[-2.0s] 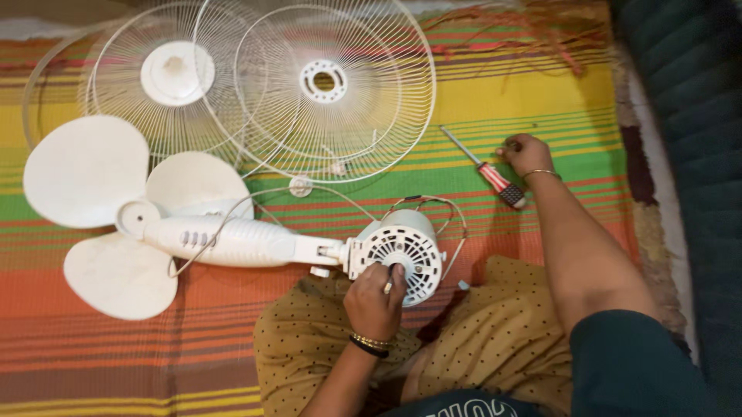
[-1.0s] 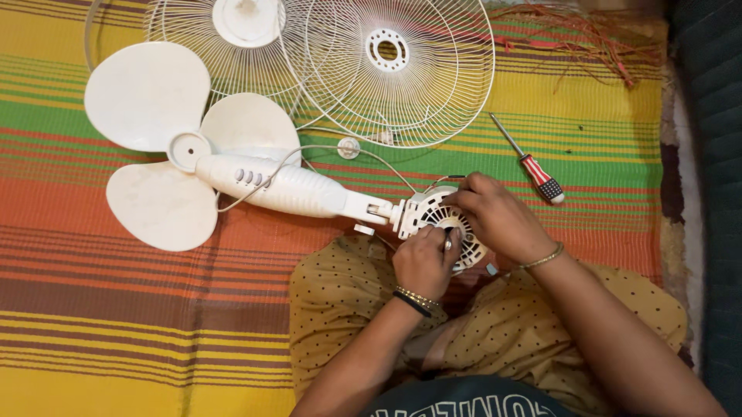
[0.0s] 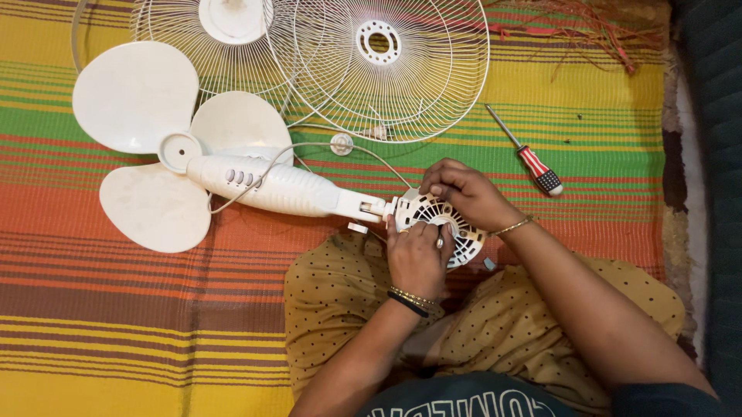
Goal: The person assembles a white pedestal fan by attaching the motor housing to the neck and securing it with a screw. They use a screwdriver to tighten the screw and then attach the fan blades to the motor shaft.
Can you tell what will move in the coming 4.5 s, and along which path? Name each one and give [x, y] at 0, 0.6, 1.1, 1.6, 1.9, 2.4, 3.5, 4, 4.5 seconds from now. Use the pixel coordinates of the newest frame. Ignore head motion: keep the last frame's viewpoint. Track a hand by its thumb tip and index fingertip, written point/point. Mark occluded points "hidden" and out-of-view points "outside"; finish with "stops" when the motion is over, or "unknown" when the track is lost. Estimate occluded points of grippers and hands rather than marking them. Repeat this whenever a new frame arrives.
left hand: [448, 226]/[436, 240] [448, 225]/[434, 240] [448, 227]/[436, 242] [450, 232]/[438, 244] [451, 232]/[440, 243] [449, 229]/[437, 242] [451, 236]/[437, 247] [452, 240]/[437, 253] [446, 242]/[430, 260]
right hand: [430, 191]/[424, 192] [444, 178]/[437, 171] [454, 199]/[453, 194] [441, 193]/[440, 188] [435, 196]/[435, 191] [436, 192]/[434, 185] [463, 212]/[466, 205] [456, 189]/[454, 193] [443, 190]/[442, 198]

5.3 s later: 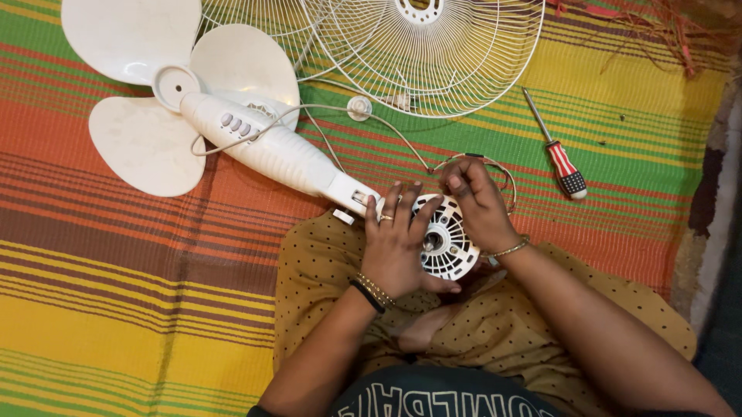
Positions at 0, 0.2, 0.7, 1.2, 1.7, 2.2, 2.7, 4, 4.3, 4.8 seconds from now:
white fan body with motor housing: [339, 188] [340, 188] [341, 187] [343, 188] [336, 191] [340, 171] [343, 177] [363, 195] [365, 193] [369, 193]
screwdriver with stars-and-stripes handle: [555, 149] [555, 149] [555, 149] [555, 149] [555, 149] [555, 149] [555, 149] [568, 145] [660, 160] [602, 317]
left hand: [457, 291]/[436, 194] [454, 290]/[434, 194] [457, 290]/[439, 194] [457, 285]/[437, 193] [448, 276]/[422, 178] [447, 231]/[433, 144] [447, 233]/[430, 142] [473, 283]/[455, 190] [475, 284]/[451, 188] [480, 282]/[455, 186]
right hand: [449, 178]/[446, 182] [445, 197]/[448, 193] [446, 226]/[451, 214] [442, 217]/[461, 201] [560, 199]/[562, 190] [683, 317]/[695, 317] outside [563, 181]/[589, 165] [682, 148]/[711, 141] [609, 280]/[672, 256]

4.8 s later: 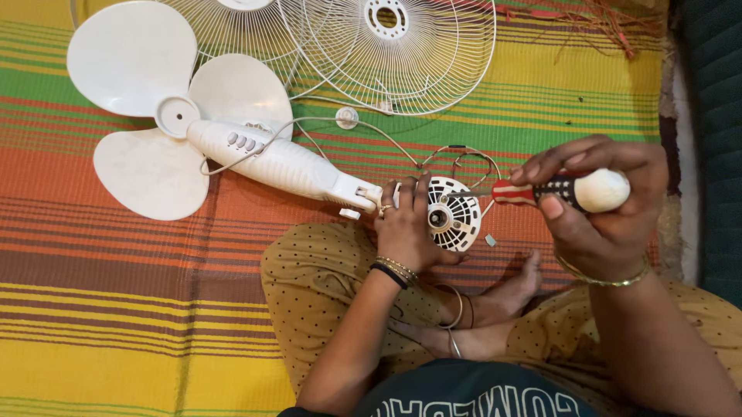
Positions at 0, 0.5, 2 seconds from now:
screwdriver with stars-and-stripes handle: [522, 191] [502, 181] [501, 172]
left hand: [459, 262]/[422, 173] [459, 262]/[423, 174] [413, 218]/[393, 166]
right hand: [544, 194]/[587, 161] [530, 187]/[567, 152] [493, 170]/[506, 113]

